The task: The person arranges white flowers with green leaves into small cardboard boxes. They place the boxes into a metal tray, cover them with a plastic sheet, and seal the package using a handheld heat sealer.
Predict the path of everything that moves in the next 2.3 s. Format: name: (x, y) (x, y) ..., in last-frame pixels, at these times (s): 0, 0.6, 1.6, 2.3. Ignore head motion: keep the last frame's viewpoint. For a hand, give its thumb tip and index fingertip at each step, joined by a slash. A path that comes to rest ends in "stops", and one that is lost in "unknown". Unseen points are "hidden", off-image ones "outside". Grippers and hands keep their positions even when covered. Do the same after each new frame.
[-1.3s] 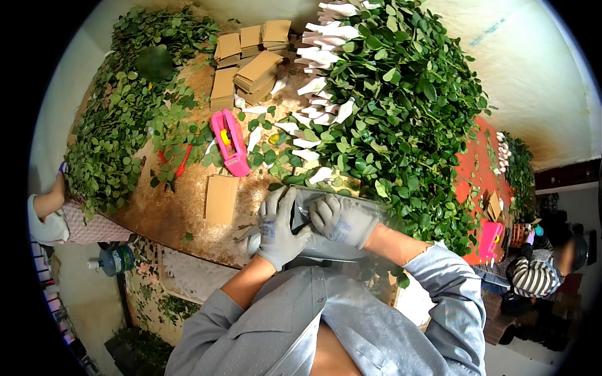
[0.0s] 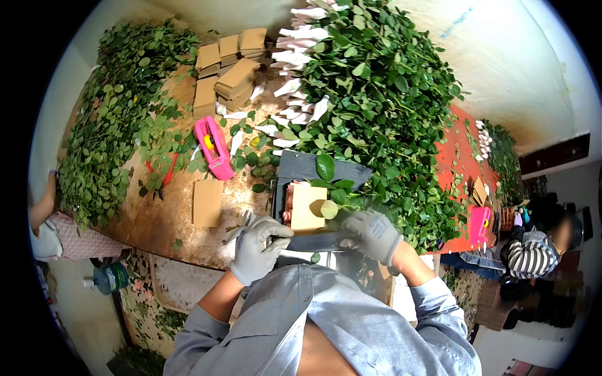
dark gray corrugated wrapping sheet: (315, 202) (313, 215) stops
small brown cardboard piece: (308, 208) (307, 215) (227, 203) (237, 201)
left hand: (286, 242)/(288, 236) (279, 280)/(281, 277) (224, 201)/(224, 195) (274, 245)/(273, 231)
right hand: (343, 244)/(346, 230) (317, 220)/(335, 204) (325, 235)/(327, 206) (335, 234)/(326, 190)

